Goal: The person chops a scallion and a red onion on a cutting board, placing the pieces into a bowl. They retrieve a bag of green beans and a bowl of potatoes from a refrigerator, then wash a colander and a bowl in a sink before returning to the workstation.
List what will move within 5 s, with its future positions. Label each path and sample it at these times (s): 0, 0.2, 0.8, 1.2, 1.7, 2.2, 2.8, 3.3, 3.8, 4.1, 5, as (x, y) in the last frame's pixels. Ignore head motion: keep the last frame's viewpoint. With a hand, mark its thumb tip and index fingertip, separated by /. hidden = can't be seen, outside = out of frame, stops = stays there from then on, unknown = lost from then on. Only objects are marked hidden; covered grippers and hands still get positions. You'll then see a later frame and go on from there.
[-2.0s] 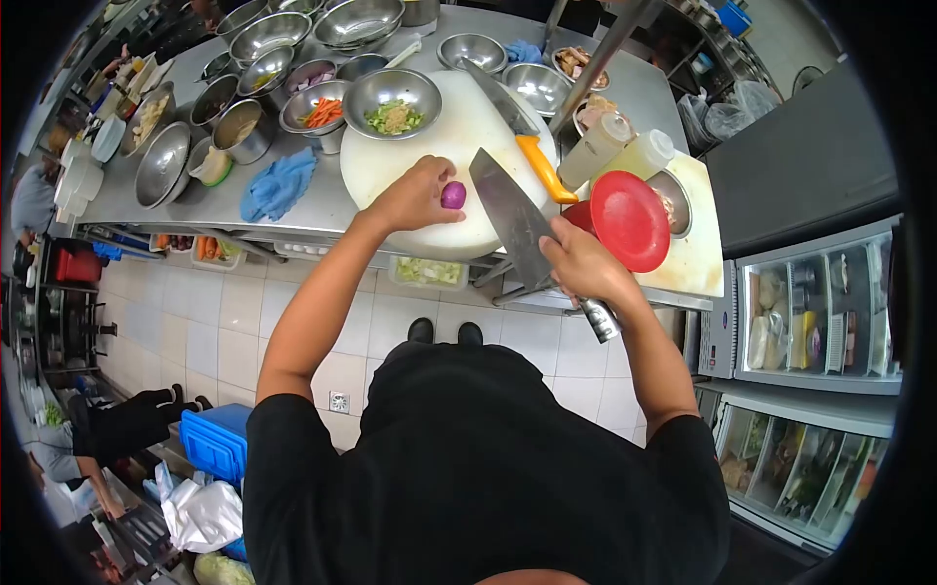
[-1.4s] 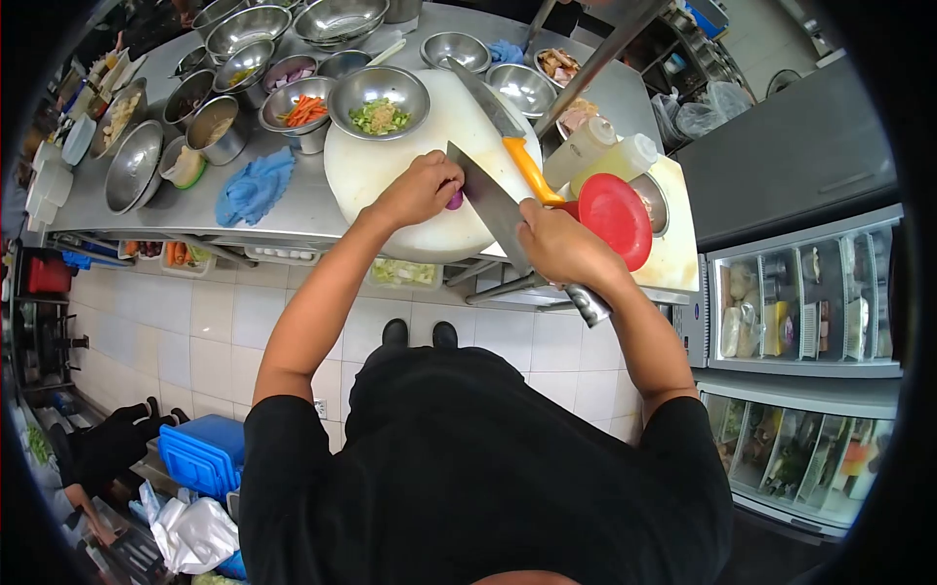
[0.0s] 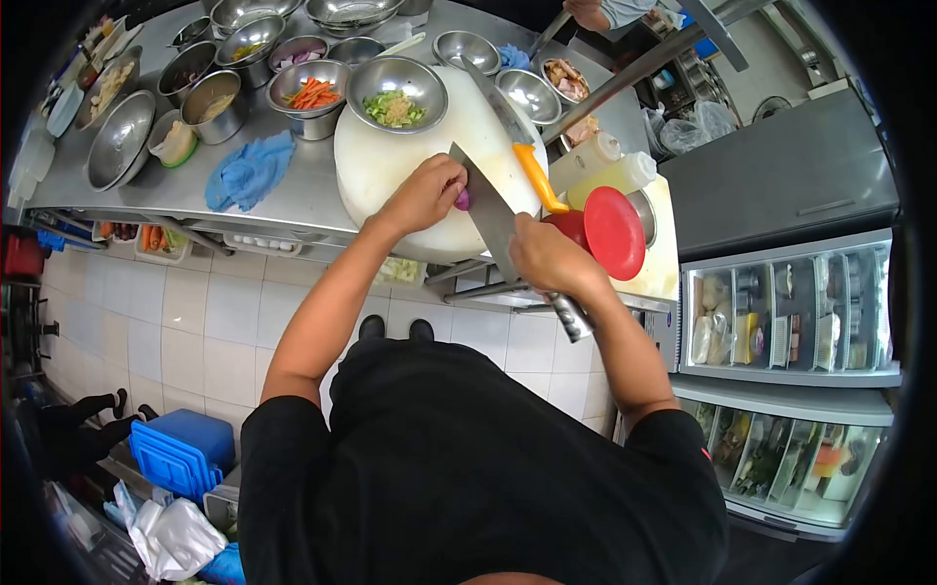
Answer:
large steel-handled cleaver: (499, 227) (514, 225) (525, 231) (532, 231) (534, 232) (519, 230) (508, 231) (506, 234) (537, 223) (526, 231) (515, 239)
small red onion: (461, 199) (462, 199) (471, 199) (471, 200) (470, 200) (465, 201) (464, 203) (464, 202) (472, 195) (462, 197) (488, 196)
right hand: (518, 241)/(531, 243) (528, 236)/(542, 241) (548, 240)/(550, 249) (560, 238)/(560, 245) (554, 240)/(559, 250) (542, 242)/(547, 251) (542, 254)/(541, 246) (533, 258)/(539, 250) (561, 236)/(572, 242) (557, 245)/(557, 245) (546, 270)/(547, 258)

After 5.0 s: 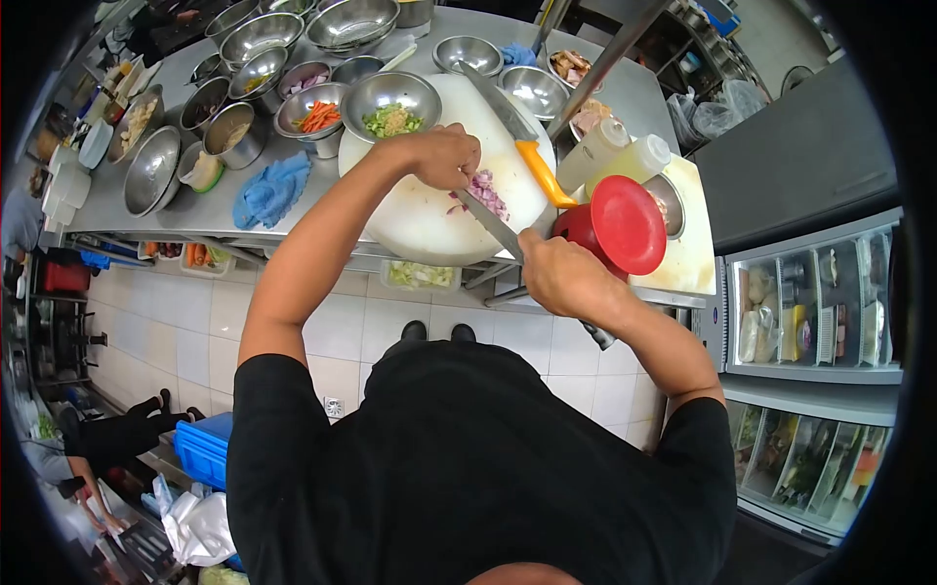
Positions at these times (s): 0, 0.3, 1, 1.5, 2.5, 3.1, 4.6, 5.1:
large steel-handled cleaver: (505, 237) (508, 234) (543, 226) (535, 232) (505, 235) (492, 238) (461, 250) (528, 238)
small red onion: (485, 196) (485, 196) (472, 199) (460, 204) (454, 205) (479, 189) stops
left hand: (457, 182)/(458, 185) (477, 172)/(457, 182) (451, 217)/(461, 200) (452, 220)/(445, 198) (453, 217)/(452, 205) (445, 210)/(448, 205) (418, 219)/(422, 216) (486, 233)/(487, 186)
right hand: (539, 266)/(541, 254) (546, 264)/(546, 253) (569, 243)/(575, 246) (559, 244)/(567, 251) (536, 252)/(538, 243) (527, 263)/(532, 251) (501, 270)/(514, 264) (533, 280)/(519, 251)

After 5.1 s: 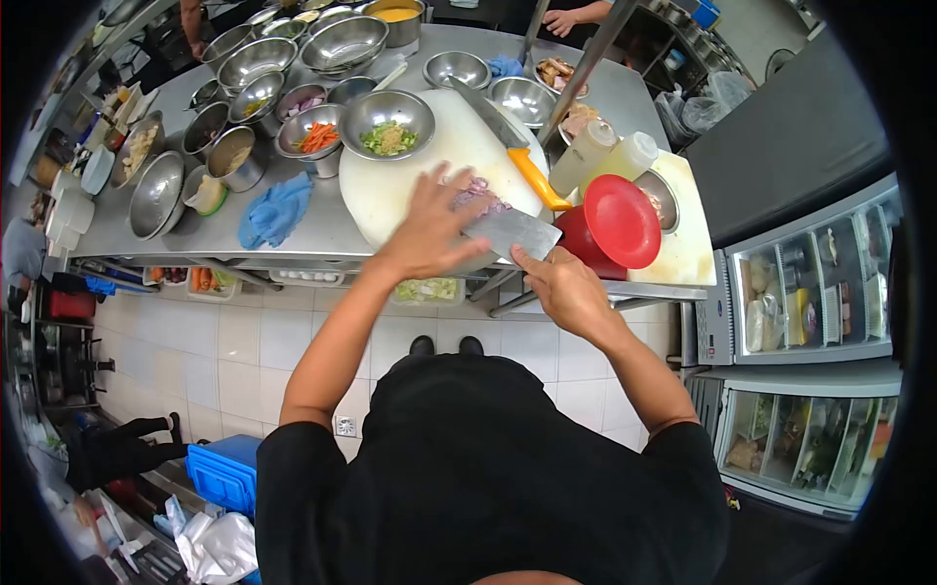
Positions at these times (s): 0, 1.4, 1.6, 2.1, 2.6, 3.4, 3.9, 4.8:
large steel-handled cleaver: (523, 237) (486, 252) (474, 248) (504, 184) (500, 162) (482, 156) (492, 173) (492, 173)
small red onion: (480, 200) (470, 195) (452, 182) (396, 128) (396, 128) (396, 128) (396, 128) hidden
left hand: (484, 237)/(481, 192) (486, 194)/(472, 173) (463, 170)/(459, 161) (384, 81)/(382, 87) (397, 98)/(389, 92) (338, 80)/(344, 93) (266, 408)/(261, 406) (258, 462)/(254, 475)
right hand: (532, 280)/(517, 252) (497, 269)/(501, 270) (487, 266)/(485, 268) (530, 202)/(533, 205) (524, 176)/(523, 185) (491, 201)/(493, 171) (265, 256)/(266, 250) (163, 271)/(170, 281)

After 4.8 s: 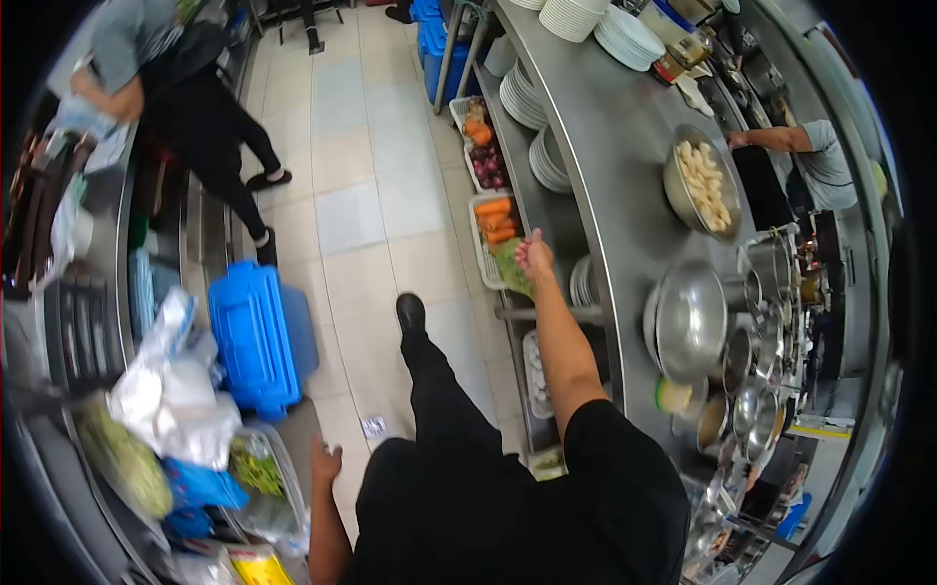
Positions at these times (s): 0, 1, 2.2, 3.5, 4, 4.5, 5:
empty steel colander: (691, 319) (691, 319) (691, 319) (691, 319) (661, 336) (569, 565) outside
steel colander of pale food pieces: (703, 183) (703, 183) (719, 161) (700, 164) stops
white shallow dish: (583, 281) (526, 177) (645, 154) (661, 185) (661, 185) (661, 185) hidden
left hand: (342, 450)/(311, 434) (446, 192)/(447, 187) (621, 143)/(615, 147) (670, 293)/(644, 296) (628, 309)/(635, 299) (586, 536)/(589, 529) (693, 546)/(682, 540)
right hand: (538, 229)/(524, 240) (547, 198)/(546, 207) (706, 195)/(702, 192) (647, 472)/(642, 472) (652, 436)/(632, 414) (521, 582)/(521, 575) outside

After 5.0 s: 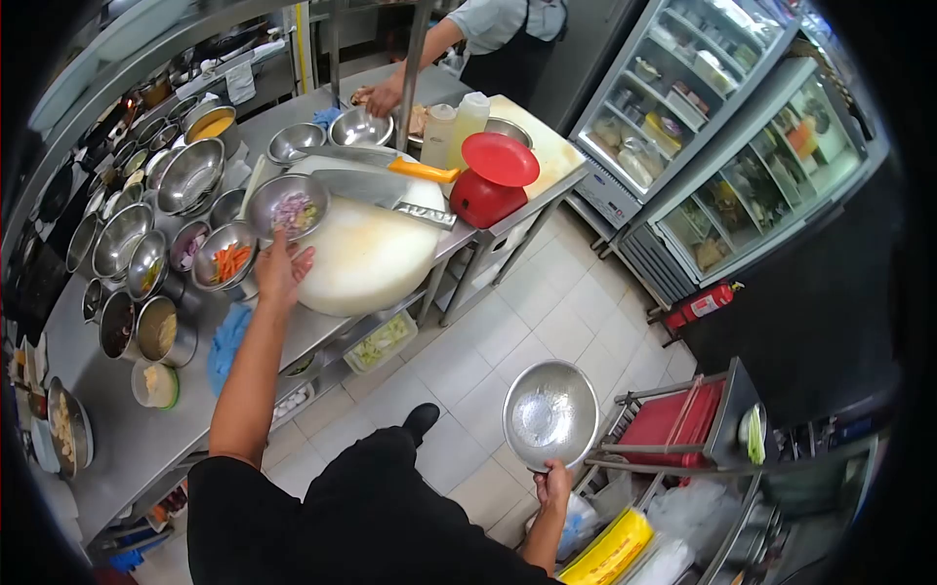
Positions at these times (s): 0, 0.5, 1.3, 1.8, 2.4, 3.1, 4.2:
small red onion: (294, 212) (326, 205) (652, 220) (648, 212) (613, 147) (525, 75) (376, 33)
steel bowl with chopped scallions: (287, 208) (317, 201) (653, 218) (649, 209) (615, 146) (527, 73) (375, 31)
empty steel colander: (550, 415) (607, 326) (664, 276) (628, 275) (599, 185) (500, 89) outside
left hand: (281, 230)/(292, 240) (301, 242)/(300, 239) (639, 221)/(638, 222) (642, 223)/(639, 220) (603, 156)/(603, 157) (527, 85)/(527, 85) (376, 38)/(374, 37)
right hand: (550, 460)/(547, 455) (610, 358)/(606, 355) (679, 294)/(678, 299) (647, 290)/(643, 293) (608, 206)/(602, 207) (519, 97)/(515, 100) (393, 2)/(390, 4)

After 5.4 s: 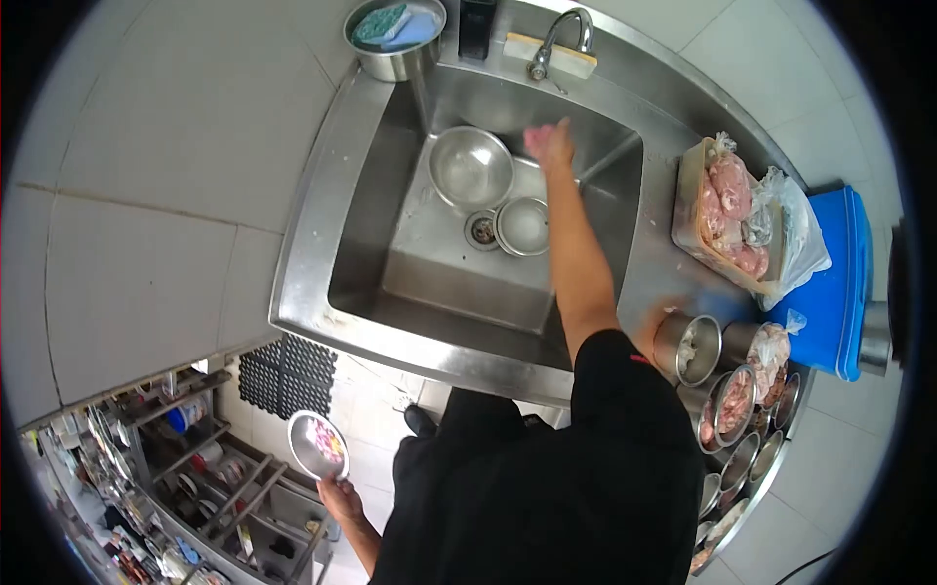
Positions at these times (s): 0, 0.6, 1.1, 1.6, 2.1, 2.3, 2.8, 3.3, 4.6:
small red onion: (326, 442) (319, 432) (320, 471) (294, 513) outside outside outside outside outside
steel bowl with chopped scallions: (318, 446) (311, 437) (316, 479) (295, 519) outside outside outside outside outside
left hand: (330, 472)/(329, 474) (325, 463)/(322, 462) (330, 500)/(329, 500) (313, 536)/(314, 536) outside outside outside outside outside
right hand: (565, 120)/(541, 123) (531, 109)/(529, 105) (544, 91)/(545, 68) (464, 127)/(471, 132) (289, 447)/(301, 431) (347, 453)/(346, 442) (342, 494)/(339, 487) (350, 557)/(350, 553) outside

